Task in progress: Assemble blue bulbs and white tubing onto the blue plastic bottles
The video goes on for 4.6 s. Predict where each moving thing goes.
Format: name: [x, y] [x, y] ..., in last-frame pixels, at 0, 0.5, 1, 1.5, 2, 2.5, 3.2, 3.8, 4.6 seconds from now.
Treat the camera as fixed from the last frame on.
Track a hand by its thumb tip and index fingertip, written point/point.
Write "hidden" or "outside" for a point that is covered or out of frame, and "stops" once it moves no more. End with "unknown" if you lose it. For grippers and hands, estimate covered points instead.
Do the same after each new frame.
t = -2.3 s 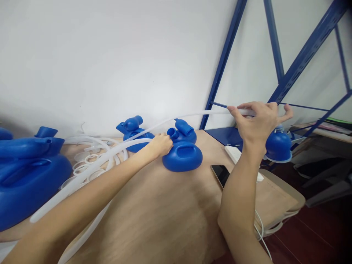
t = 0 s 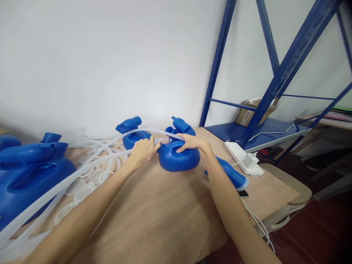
long white corrugated tube: [33, 209] [33, 199] outside outside [41, 205] [37, 210] [35, 210] [34, 212] [25, 217]
blue bulb with clip handle: [231, 173] [231, 173] [231, 173] [231, 173] [226, 179] [246, 176] [231, 160] [253, 161] [246, 156]
blue plastic bottle with handle: hidden [180, 156] [180, 156] [179, 155] [179, 155] [177, 157] [177, 158] [175, 160] [174, 161]
white plastic ring: [163, 140] [155, 144] [155, 144] [154, 143] [158, 141] [159, 143] [159, 144] [160, 145] hidden
translucent white lid with retaining ring: [243, 185] [243, 185] [243, 185] hidden hidden hidden [265, 164] [292, 166] [289, 156]
left hand: [156, 145]/[158, 142] [151, 143]/[149, 141] [112, 130]/[108, 125] [154, 141]/[150, 133] [160, 146]/[158, 138] [163, 146]/[154, 148] [165, 150]/[152, 149] [166, 152]/[153, 150] [165, 149]/[158, 147]

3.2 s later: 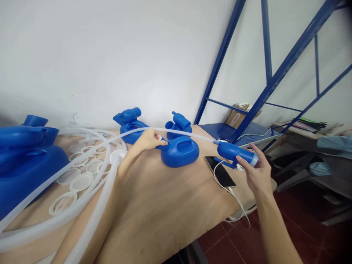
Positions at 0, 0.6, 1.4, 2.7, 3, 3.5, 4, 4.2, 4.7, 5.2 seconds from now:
long white corrugated tube: [27, 200] [23, 203] [16, 207] outside outside outside outside outside [7, 209] [7, 208]
blue bulb with clip handle: [237, 153] [252, 155] [252, 150] [189, 126] [152, 112] [138, 108] [139, 127] [141, 128] [146, 124] [158, 106]
translucent white lid with retaining ring: [255, 159] [274, 161] [275, 153] [209, 134] [169, 120] [137, 119] [141, 130] [142, 130] [143, 127] [136, 124]
left hand: [168, 144]/[156, 142] [170, 145]/[157, 143] [169, 143]/[161, 140] [100, 131]/[88, 132] [131, 108]/[133, 109] [145, 114]/[138, 109] [154, 139]/[151, 115] [155, 135]/[148, 121] [157, 131]/[141, 121] [151, 132]/[145, 114]
right hand: [236, 156]/[250, 145] [271, 156]/[248, 155] [258, 154]/[242, 158] [181, 131]/[178, 130] [155, 129]/[160, 127] [151, 127]/[154, 123] [139, 153]/[136, 111] [142, 153]/[138, 112] [144, 146]/[141, 114] [152, 126]/[159, 95]

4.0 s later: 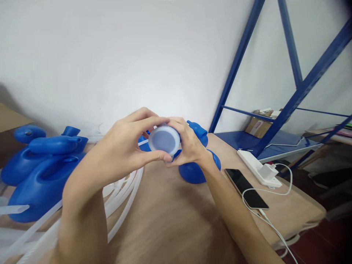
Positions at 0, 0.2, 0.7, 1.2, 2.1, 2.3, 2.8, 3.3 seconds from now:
long white corrugated tube: [39, 224] [47, 218] [52, 212] [51, 211] [53, 207] [52, 207] [45, 213] [28, 230]
blue bulb with clip handle: [168, 141] [168, 141] [170, 136] [179, 118] [171, 123] [170, 123] [174, 120] [167, 124]
translucent white lid with retaining ring: [164, 142] [165, 141] [165, 138] [158, 135] [160, 137] [159, 137] [170, 117] [162, 123]
left hand: [181, 152]/[175, 127] [181, 148]/[171, 132] [181, 144]/[163, 132] [173, 144]/[166, 125] [165, 138]/[168, 137] [164, 138]/[166, 137] [145, 143]/[142, 143] [116, 154]/[111, 147]
right hand: [159, 164]/[158, 123] [162, 163]/[160, 123] [163, 156]/[161, 124] [171, 136]/[178, 106] [167, 139]/[170, 111] [166, 139]/[169, 112] [166, 136]/[173, 108] [159, 142]/[163, 109]

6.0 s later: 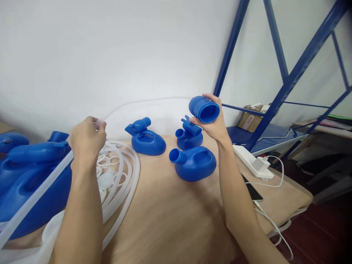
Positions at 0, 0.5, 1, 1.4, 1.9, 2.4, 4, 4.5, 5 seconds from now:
long white corrugated tube: [36, 197] [54, 176] [56, 211] [51, 208] [49, 205] [50, 205] [57, 205] [36, 222] [34, 222]
blue bulb with clip handle: [203, 109] [209, 107] [184, 121] [189, 124] [189, 122] [196, 126] [199, 124] [125, 169] [163, 128]
small metal spring clamp: hidden [184, 109] [163, 128] [168, 124] [167, 131] [166, 135] hidden hidden hidden
left hand: [104, 122]/[99, 122] [155, 122]/[146, 106] [152, 147]/[145, 141] [163, 133]/[155, 129] [165, 134]/[160, 138] [162, 136]/[165, 140] [181, 139]/[172, 147] [183, 142]/[180, 139] [171, 138]/[171, 140]
right hand: [189, 123]/[202, 96] [223, 102]/[207, 102] [193, 123]/[177, 113] [190, 139]/[184, 114] [192, 129]/[185, 113] [207, 129]/[191, 113] [194, 125]/[203, 104] [115, 193]/[116, 160] [158, 144]/[158, 119]

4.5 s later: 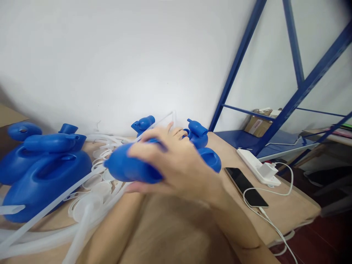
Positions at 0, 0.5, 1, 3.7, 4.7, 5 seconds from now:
long white corrugated tube: [49, 208] [46, 208] [57, 184] outside outside outside
blue bulb with clip handle: [134, 164] [170, 126] [223, 153] [211, 146] stops
left hand: [190, 142]/[187, 139] [178, 137]/[178, 139] [198, 156]/[192, 153] [196, 145]/[201, 144] outside unknown
right hand: [128, 186]/[129, 154] [168, 141]/[170, 116] [222, 151]/[235, 152] [11, 98]/[14, 77] outside outside

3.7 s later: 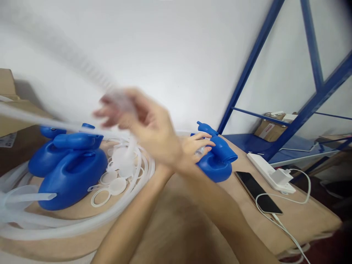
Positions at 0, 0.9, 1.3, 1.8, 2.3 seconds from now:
long white corrugated tube: [61, 51] [38, 193] [30, 228] [52, 198] [28, 222]
left hand: [210, 148]/[215, 147] outside outside/[51, 3] unknown
right hand: [94, 109]/[80, 90] [105, 22]/outside outside [125, 104]/[129, 107] [118, 136]/[122, 123]

